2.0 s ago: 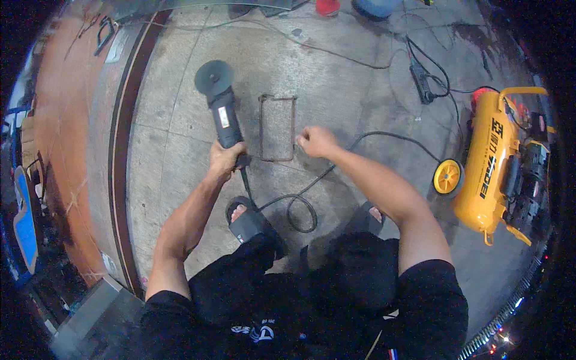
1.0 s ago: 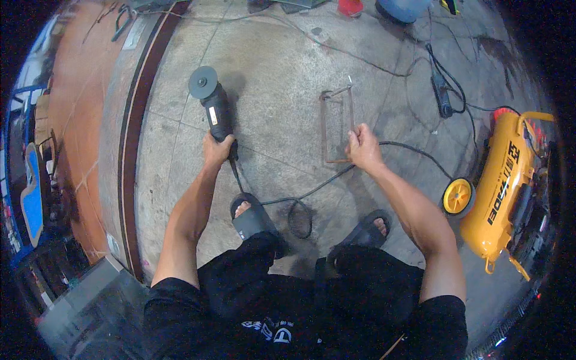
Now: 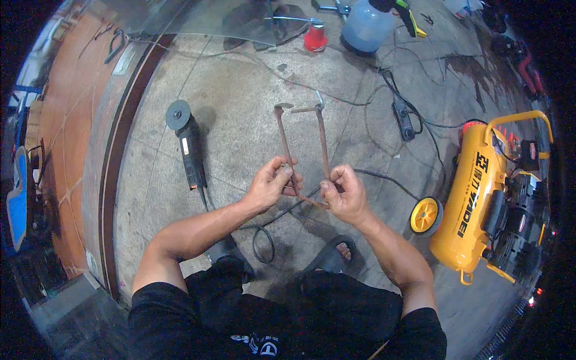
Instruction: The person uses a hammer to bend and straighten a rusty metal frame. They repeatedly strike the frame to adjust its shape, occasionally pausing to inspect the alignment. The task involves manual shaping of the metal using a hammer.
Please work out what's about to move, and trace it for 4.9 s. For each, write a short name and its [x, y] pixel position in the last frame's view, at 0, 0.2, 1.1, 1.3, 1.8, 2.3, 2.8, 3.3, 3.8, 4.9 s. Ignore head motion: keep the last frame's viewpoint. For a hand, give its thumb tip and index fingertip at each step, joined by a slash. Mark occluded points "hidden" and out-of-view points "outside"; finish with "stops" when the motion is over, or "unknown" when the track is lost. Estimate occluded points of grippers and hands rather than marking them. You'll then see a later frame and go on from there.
rusty rectangular metal frame: [306, 154] [305, 154] [301, 153] [306, 152] [307, 159] [307, 167] [307, 168] [307, 169] [298, 162] [270, 158]
left hand: [290, 169]/[294, 162] [288, 168]/[292, 162] [282, 165]/[284, 162] [280, 167]/[286, 160] [278, 168]/[287, 162] [283, 176]/[294, 173] [286, 180]/[296, 178] [284, 178]/[293, 177] [278, 164]/[301, 162] [263, 189]/[263, 171]
right hand: [323, 183]/[333, 180] [323, 180]/[333, 178] [323, 178]/[329, 173] [327, 174]/[331, 174] [324, 177]/[328, 179] [313, 183]/[319, 184] [311, 183]/[318, 184] [314, 183]/[319, 183] [318, 181]/[317, 178] [321, 186]/[324, 185]

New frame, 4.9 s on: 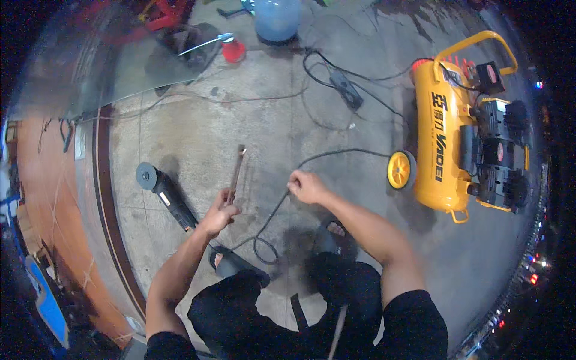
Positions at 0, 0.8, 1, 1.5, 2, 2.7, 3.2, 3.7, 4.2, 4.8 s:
rusty rectangular metal frame: [235, 180] [244, 178] [258, 76] outside outside outside outside outside outside outside
left hand: [240, 210]/[235, 193] [268, 235]/[248, 214] [300, 136]/[258, 122] outside unknown
right hand: [290, 185]/[293, 182] [364, 217]/[365, 219] [403, 214]/[401, 216] [521, 67]/[516, 70] unknown

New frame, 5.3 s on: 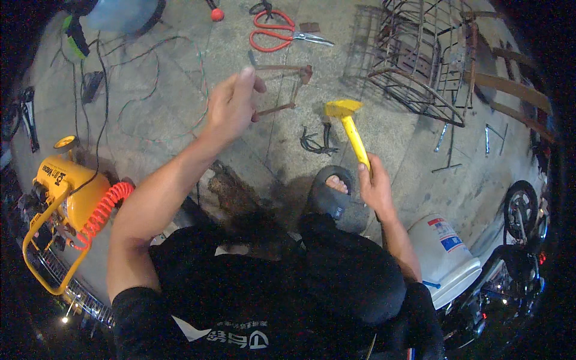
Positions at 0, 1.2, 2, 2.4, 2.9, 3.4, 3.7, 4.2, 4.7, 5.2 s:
rusty rectangular metal frame: [267, 92] [290, 83] [255, 101] [257, 112] [254, 125] [256, 129] [253, 126] [249, 120] [230, 110] [222, 93]
yellow hammer with black grip: [359, 151] [330, 118] [353, 144] [345, 147] [342, 148] [338, 147] [338, 146] [338, 145] [326, 139] [304, 131]
left hand: [246, 70]/[259, 92] [286, 65]/[284, 92] [224, 95]/[237, 112] [242, 117]/[252, 134] [243, 129]/[256, 130] [242, 119]/[263, 127] [240, 116]/[248, 118] [239, 119]/[240, 111] [234, 85]/[238, 86] [226, 51]/[227, 63]
right hand: [360, 165]/[364, 153] [333, 134]/[342, 131] [349, 151]/[352, 153] [341, 154]/[346, 155] [339, 157]/[342, 157] [333, 157]/[334, 155] [334, 156]/[335, 154] [334, 158]/[336, 150] [331, 150]/[332, 135] [308, 141]/[310, 129]

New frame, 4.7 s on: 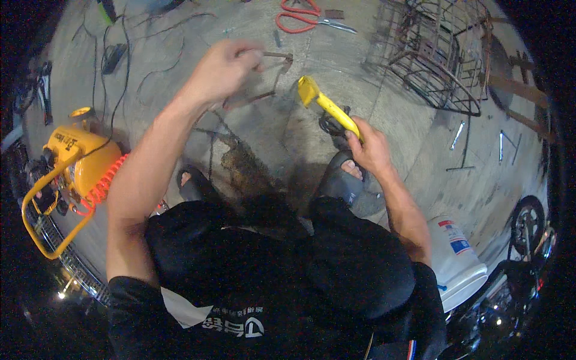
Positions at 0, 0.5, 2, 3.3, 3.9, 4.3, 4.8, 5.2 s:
rusty rectangular metal frame: [253, 79] [247, 63] [237, 61] [276, 59] [267, 50] [272, 61] [284, 59] [290, 57]
yellow hammer with black grip: [345, 121] [325, 110] [336, 100] [361, 108] [355, 112] [339, 108] [337, 102] [336, 98]
left hand: [259, 54]/[263, 58] [255, 23]/[254, 37] [196, 49]/[206, 50] [259, 77]/[247, 85] [243, 47]/[243, 31] [262, 37]/[266, 30] [280, 50]/[284, 38] [285, 52]/[294, 35]
right hand: [349, 133]/[351, 118] [327, 121]/[329, 110] [332, 113]/[338, 116] [358, 120]/[358, 119] [354, 125]/[354, 126] [342, 124]/[347, 116] [337, 114]/[347, 109] [338, 110]/[349, 108]

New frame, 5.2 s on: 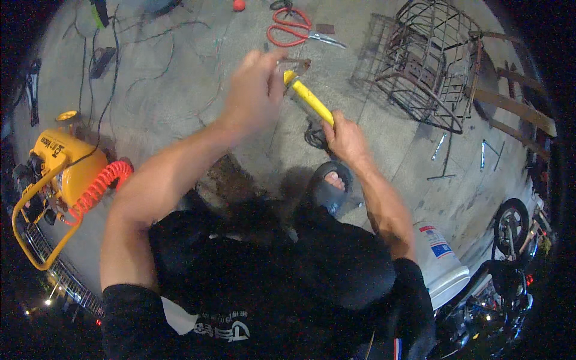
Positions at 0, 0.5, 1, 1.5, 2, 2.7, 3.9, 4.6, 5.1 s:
rusty rectangular metal frame: [282, 76] [279, 76] [251, 115] [267, 127] [270, 113] [279, 84] [252, 90] [241, 83] [249, 90]
yellow hammer with black grip: [322, 112] [323, 114] [338, 137] [343, 136] [351, 135] [362, 143] [359, 91] [324, 114] [320, 111]
left hand: [277, 71]/[286, 54] [270, 69]/[276, 52] [223, 118]/[218, 117] [257, 104]/[248, 96] [253, 93]/[248, 86] [266, 99]/[271, 96] [244, 92]/[242, 94] [235, 82]/[232, 84] [247, 99]/[239, 96]
right hand: [324, 124]/[334, 122] [325, 127]/[335, 125] [331, 144]/[332, 151] [336, 144]/[338, 150] [344, 145]/[346, 149] [359, 158]/[353, 153] [346, 104]/[338, 111] [323, 130]/[326, 129] [321, 124]/[326, 120]

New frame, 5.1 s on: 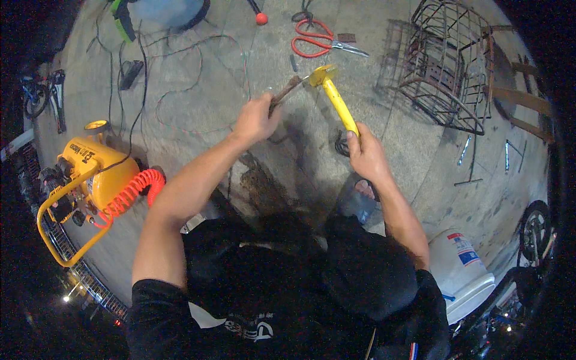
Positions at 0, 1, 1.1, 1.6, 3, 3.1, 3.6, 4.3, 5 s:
rusty rectangular metal frame: [278, 102] [276, 111] [276, 108] [253, 93] [247, 82] [245, 85] [240, 85] [246, 110] [262, 114]
yellow hammer with black grip: [347, 120] [342, 117] [342, 117] [333, 120] [308, 91] [306, 93] [318, 101] [345, 128] [326, 112]
left hand: [277, 110]/[269, 107] [268, 125]/[279, 113] [267, 120]/[276, 109] [251, 75]/[252, 88] [232, 56]/[231, 62] [229, 58]/[228, 65] [215, 74]/[217, 76] [241, 134]/[244, 129] [250, 147]/[265, 131]
right hand: [349, 133]/[353, 129] [344, 132]/[346, 125] [343, 132]/[345, 124] [336, 131]/[338, 121] [316, 104]/[324, 97] [314, 103]/[322, 97] [321, 111]/[331, 106] [345, 141]/[349, 139] [328, 126]/[330, 115]

